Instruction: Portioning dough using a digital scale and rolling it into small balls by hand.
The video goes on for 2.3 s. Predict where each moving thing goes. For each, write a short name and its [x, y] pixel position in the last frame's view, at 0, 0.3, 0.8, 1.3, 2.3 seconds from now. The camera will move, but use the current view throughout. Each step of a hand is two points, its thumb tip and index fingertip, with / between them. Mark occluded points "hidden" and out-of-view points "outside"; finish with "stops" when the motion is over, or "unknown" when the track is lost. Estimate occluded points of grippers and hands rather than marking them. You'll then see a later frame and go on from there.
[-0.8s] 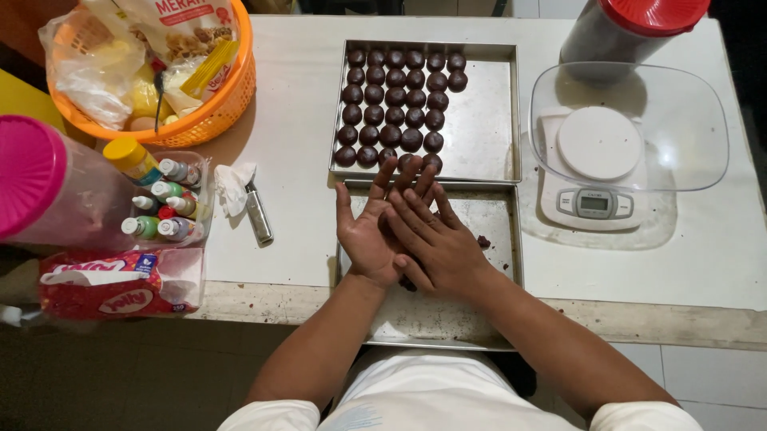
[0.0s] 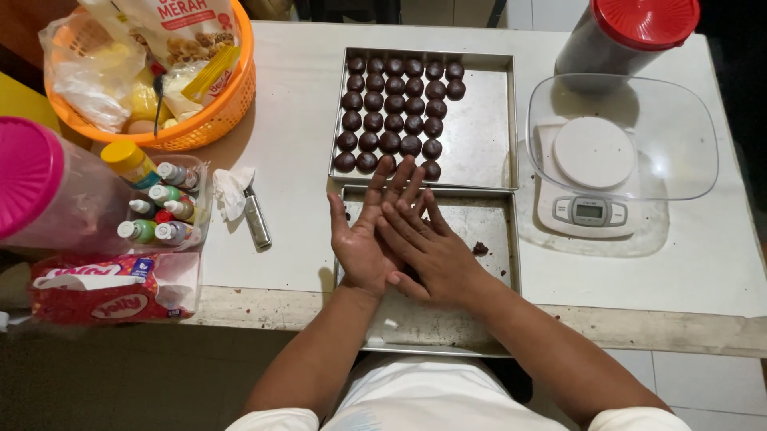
left hand: [322, 195]/[389, 157] [339, 193]/[400, 159] [335, 193]/[397, 162] [325, 194]/[384, 157] [316, 197]/[372, 160]
right hand: [387, 275]/[377, 220] [394, 264]/[382, 214] [400, 245]/[400, 229] [396, 271]/[374, 233] [393, 273]/[374, 229]

